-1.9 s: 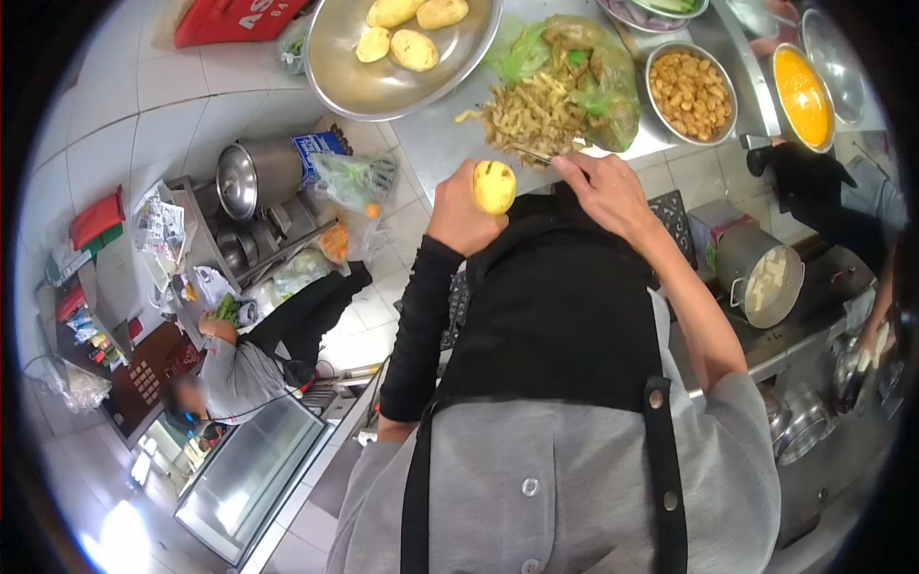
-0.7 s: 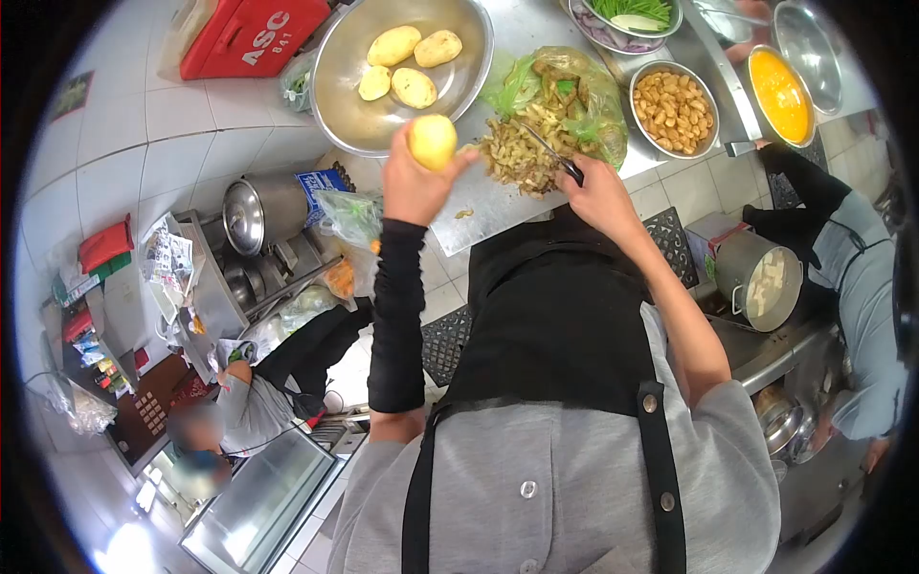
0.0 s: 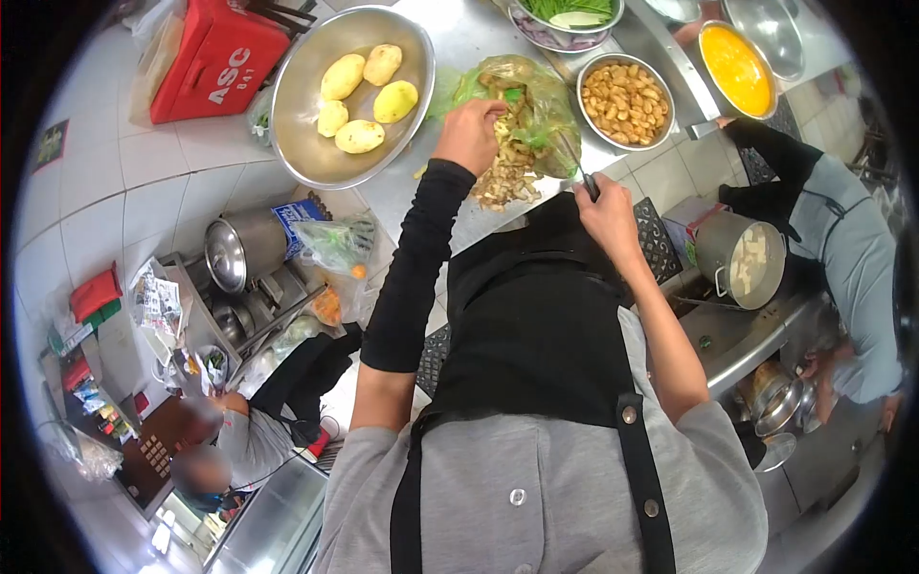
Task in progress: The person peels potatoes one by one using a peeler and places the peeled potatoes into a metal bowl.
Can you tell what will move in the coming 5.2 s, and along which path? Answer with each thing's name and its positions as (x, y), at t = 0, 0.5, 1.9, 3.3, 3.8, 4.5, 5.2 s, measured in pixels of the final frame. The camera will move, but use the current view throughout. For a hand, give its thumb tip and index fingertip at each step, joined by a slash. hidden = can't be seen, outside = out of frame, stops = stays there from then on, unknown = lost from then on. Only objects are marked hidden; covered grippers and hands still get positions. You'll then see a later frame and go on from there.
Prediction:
large potato: hidden hidden (457, 199) (435, 110) (441, 138) (461, 220) (451, 250)
black-handled peeler: (583, 172) (590, 158) (487, 215) (462, 268) (437, 283) (479, 232) (505, 193)
left hand: (492, 115)/(500, 106) (560, 141)/(537, 115) (426, 171)/(462, 164) (397, 91)/(417, 89) (401, 125)/(434, 101) (432, 195)/(458, 191) (426, 218)/(459, 217)
right hand: (578, 186)/(589, 191) (569, 172)/(582, 160) (492, 223)/(521, 221) (451, 293)/(447, 261) (456, 315)/(449, 290) (489, 231)/(508, 230) (507, 195)/(521, 200)

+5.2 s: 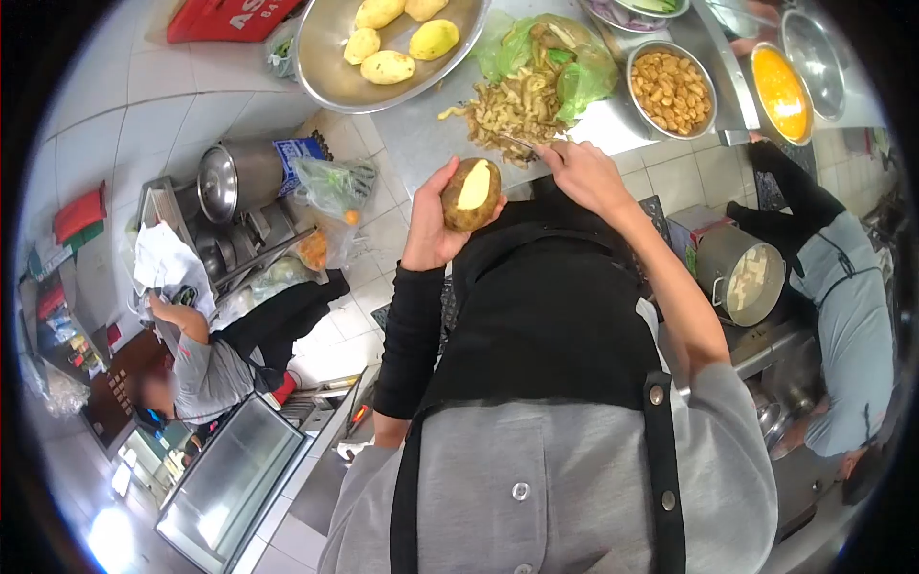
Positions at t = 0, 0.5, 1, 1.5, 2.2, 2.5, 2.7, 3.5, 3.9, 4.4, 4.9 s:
black-handled peeler: (537, 146) (525, 158) (498, 168) (476, 195) (493, 146) (481, 191) (483, 190) (511, 154) (487, 184) (486, 187) (478, 200)
left hand: (451, 154)/(485, 161) (438, 165)/(470, 171) (433, 163)/(465, 168) (430, 160)/(462, 161) (430, 153)/(465, 155) (434, 152)/(468, 153) (439, 153)/(475, 156) (440, 167)/(474, 168) (442, 159)/(476, 161) stops
right hand: (540, 148)/(552, 158) (522, 156)/(545, 166) (503, 174)/(526, 185) (485, 196)/(514, 203) (500, 151)/(522, 165) (491, 192)/(520, 197) (490, 189)/(516, 196) (518, 161)/(539, 176) (499, 188)/(518, 195) (493, 193)/(513, 198) (489, 205)/(505, 201)

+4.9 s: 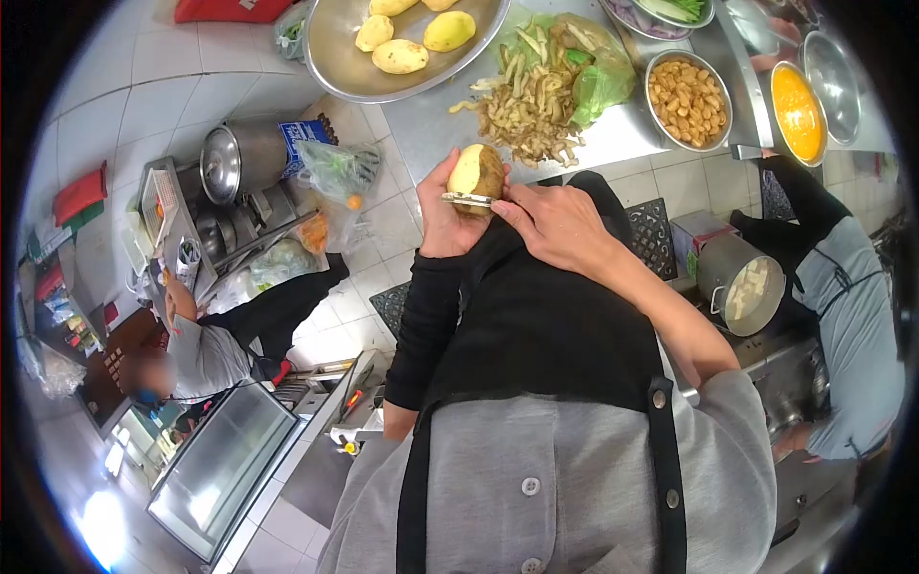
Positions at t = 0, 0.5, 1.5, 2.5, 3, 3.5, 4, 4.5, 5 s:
large potato: (475, 179) (472, 183) (474, 189) (485, 190) (490, 187) (518, 178) (522, 179) (518, 176) (543, 182)
black-handled peeler: (488, 202) (496, 190) (510, 177) (536, 168) (567, 148) (536, 198) (577, 153) (546, 219) (444, 408)
left hand: (451, 152)/(489, 153) (447, 154)/(487, 156) (453, 154)/(488, 161) (469, 152)/(501, 162) (476, 157)/(505, 169) (504, 139)/(536, 155) (515, 140)/(546, 158) (517, 150)/(536, 171) (542, 145)/(566, 164)
right hand: (499, 209)/(515, 204) (510, 193)/(523, 193) (522, 183)/(541, 197) (546, 172)/(556, 184) (575, 152)/(585, 175) (548, 204)/(566, 215) (589, 157)/(589, 183) (526, 283)/(514, 267) (507, 409)/(499, 385)

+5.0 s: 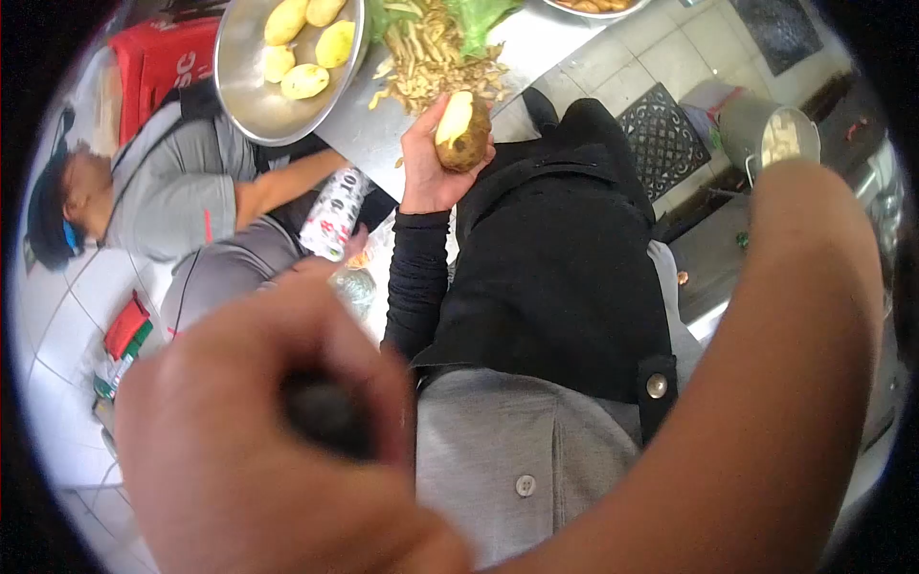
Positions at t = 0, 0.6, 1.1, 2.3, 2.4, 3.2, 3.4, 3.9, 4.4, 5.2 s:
large potato: (461, 131) (439, 128) (429, 123) (437, 161) (435, 155) (445, 156) (445, 161) (441, 152) stops
black-handled peeler: (324, 412) (405, 207) (458, 110) (481, 90) (467, 124) (459, 144) (492, 99) (463, 123) (481, 97) (482, 97)
left hand: (439, 97)/(475, 101) (406, 103)/(443, 98) (393, 99)/(433, 89) (403, 134)/(448, 125) (397, 137)/(441, 125) (410, 139)/(449, 120) (411, 143)/(456, 128) (473, 170)/(467, 147) (466, 170)/(440, 145) (451, 178)/(421, 147)
right hand: (398, 401)/(389, 378) (405, 398)/(407, 359) (479, 114)/(515, 121) (484, 88)/(510, 92) (471, 127)/(502, 130) (467, 151)/(500, 151) (494, 97)/(521, 99) (467, 128)/(500, 132) (483, 94)/(514, 101) (484, 99)/(514, 112)

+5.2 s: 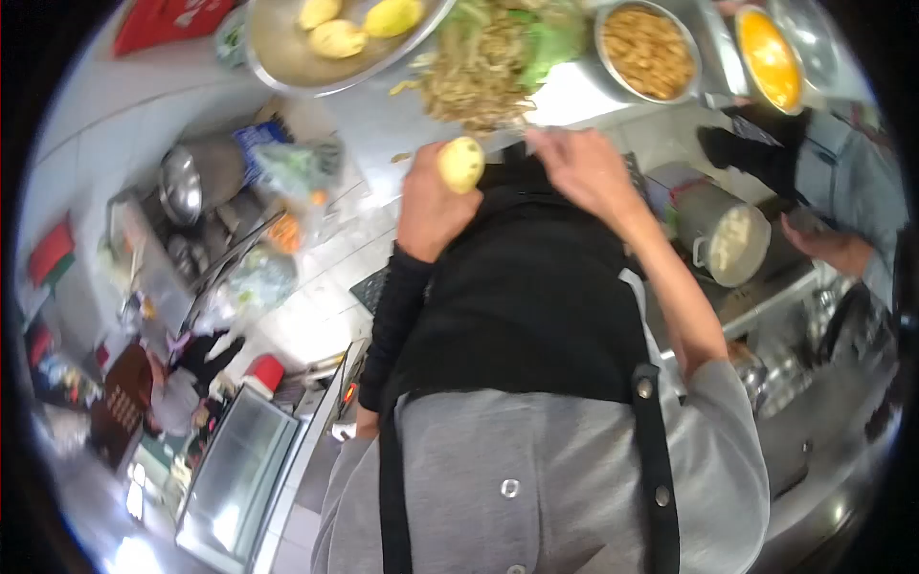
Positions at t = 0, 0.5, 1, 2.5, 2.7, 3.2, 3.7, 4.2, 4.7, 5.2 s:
large potato: (461, 165) (449, 155) (455, 139) (450, 144) (454, 154) (455, 158) (451, 163) (450, 156) (460, 152) (446, 127)
black-handled peeler: (524, 131) (525, 124) (532, 124) (514, 106) (485, 145) (486, 134) (508, 123) (505, 125) (492, 118) (492, 109)
left hand: (462, 195)/(443, 155) (475, 172)/(442, 142) (486, 162)/(455, 131) (478, 171)/(458, 125) (490, 178)/(464, 143) (472, 182)/(452, 156) (463, 182)/(439, 154) (459, 181)/(439, 152) (482, 180)/(447, 121) (439, 123)/(432, 99)
right hand: (530, 135)/(543, 155) (525, 129)/(544, 141) (530, 132)/(545, 135) (494, 126)/(513, 116) (495, 147)/(514, 151) (500, 144)/(523, 150) (513, 128)/(534, 140) (510, 128)/(534, 141) (482, 133)/(482, 147) (464, 144)/(472, 117)

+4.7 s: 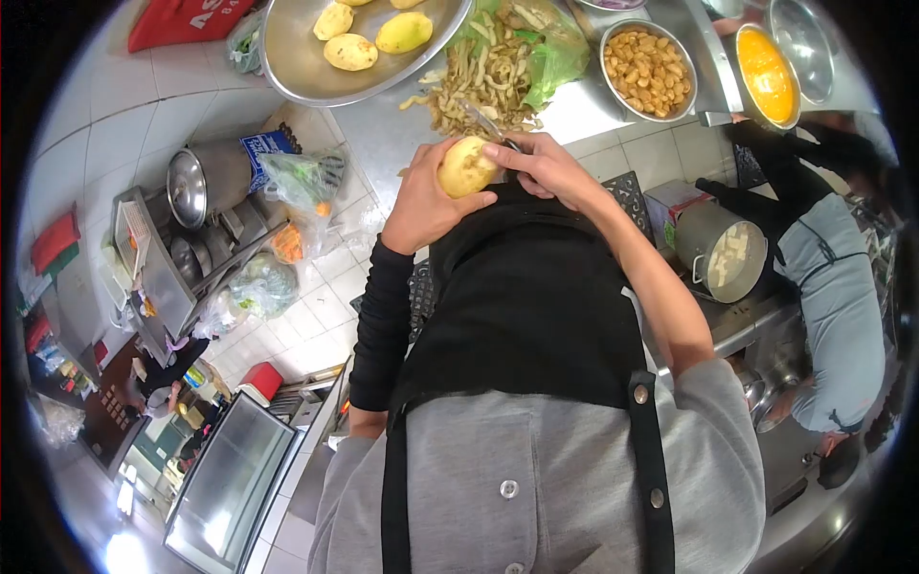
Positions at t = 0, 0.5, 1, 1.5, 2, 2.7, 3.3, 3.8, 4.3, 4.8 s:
large potato: (467, 166) (454, 142) (465, 153) (441, 169) (440, 171) (451, 173) (456, 174) (463, 151) (461, 152) (456, 164)
black-handled peeler: (498, 135) (498, 126) (495, 135) (498, 141) (486, 137) (490, 142) (497, 145) (495, 133) (495, 141) (489, 154)
left hand: (487, 195)/(455, 137) (449, 138)/(441, 114) (498, 174)/(473, 140) (462, 196)/(451, 164) (461, 180)/(456, 146) (467, 182)/(472, 160) (487, 195)/(467, 171) (496, 184)/(451, 128) (480, 176)/(450, 138) (471, 199)/(450, 166)
right hand: (489, 149)/(488, 163) (471, 159)/(480, 133) (499, 138)/(518, 149) (502, 135)/(525, 151) (493, 141)/(509, 154) (492, 144)/(502, 155) (501, 150)/(526, 161) (481, 143)/(483, 167) (507, 146)/(525, 160) (500, 163)/(523, 177)

